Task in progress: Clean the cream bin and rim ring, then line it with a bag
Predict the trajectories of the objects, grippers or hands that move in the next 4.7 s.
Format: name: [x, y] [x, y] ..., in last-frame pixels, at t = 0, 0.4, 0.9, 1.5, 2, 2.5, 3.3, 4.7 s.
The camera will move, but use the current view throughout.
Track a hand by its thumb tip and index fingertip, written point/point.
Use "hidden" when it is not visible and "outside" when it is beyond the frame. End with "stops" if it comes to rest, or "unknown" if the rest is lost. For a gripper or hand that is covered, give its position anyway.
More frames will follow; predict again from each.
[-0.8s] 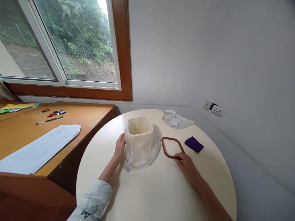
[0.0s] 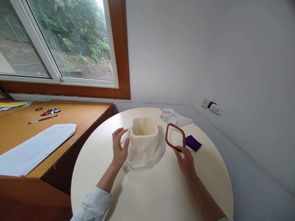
brown rim ring: [176, 138] [178, 136] [176, 136] [163, 105] [147, 109] [160, 102] [156, 104] [152, 111]
left hand: [129, 137]/[128, 130] [135, 140]/[137, 133] [135, 140]/[135, 132] [132, 109]/[134, 107] [136, 113]/[138, 112] [137, 117]/[137, 111] [134, 124]/[141, 118] [140, 126]/[140, 128]
right hand: [175, 150]/[175, 148] [177, 151]/[175, 148] [178, 152]/[176, 148] [179, 109]/[172, 111] [163, 111]/[157, 109] [167, 113]/[164, 110] [162, 116]/[160, 114] [160, 122]/[156, 122]

